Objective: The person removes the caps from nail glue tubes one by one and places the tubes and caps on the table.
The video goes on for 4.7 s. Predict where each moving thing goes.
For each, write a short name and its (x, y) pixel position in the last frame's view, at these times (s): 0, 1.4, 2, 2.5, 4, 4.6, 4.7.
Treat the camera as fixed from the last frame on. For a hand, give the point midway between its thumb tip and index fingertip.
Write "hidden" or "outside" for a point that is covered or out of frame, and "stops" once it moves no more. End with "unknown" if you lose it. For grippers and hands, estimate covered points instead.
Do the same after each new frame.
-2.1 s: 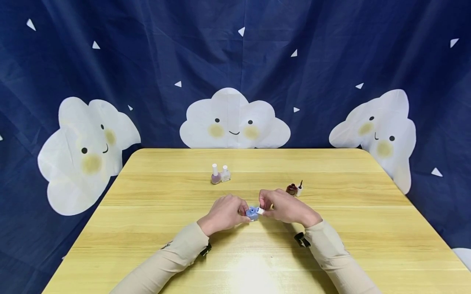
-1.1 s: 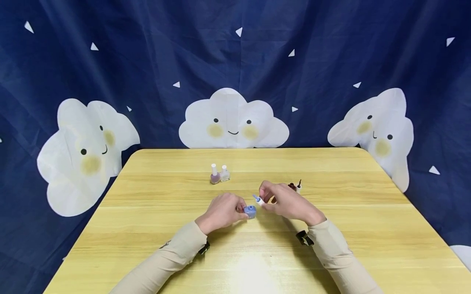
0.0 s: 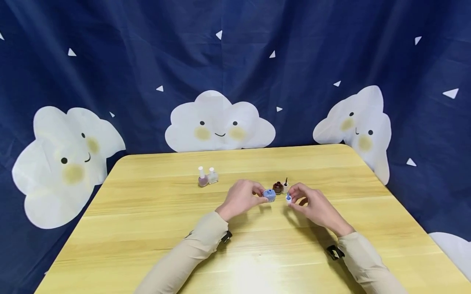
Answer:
blue nail polish bottle: (269, 195) (280, 200) stops
left hand: (266, 199) (278, 204) (277, 204) (277, 204) (217, 191) (197, 183) (198, 182)
right hand: (288, 201) (289, 202) (289, 202) (288, 202) (276, 197) (244, 196) (240, 196)

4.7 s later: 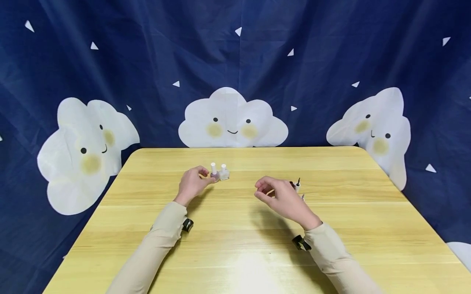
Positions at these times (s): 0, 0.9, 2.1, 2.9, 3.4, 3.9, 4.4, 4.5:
purple nail polish bottle with white cap: (214, 174) (215, 177) (239, 197) (251, 209) stops
left hand: (210, 178) (214, 181) (237, 202) (250, 214) stops
right hand: (254, 193) (251, 194) (249, 199) (248, 205) stops

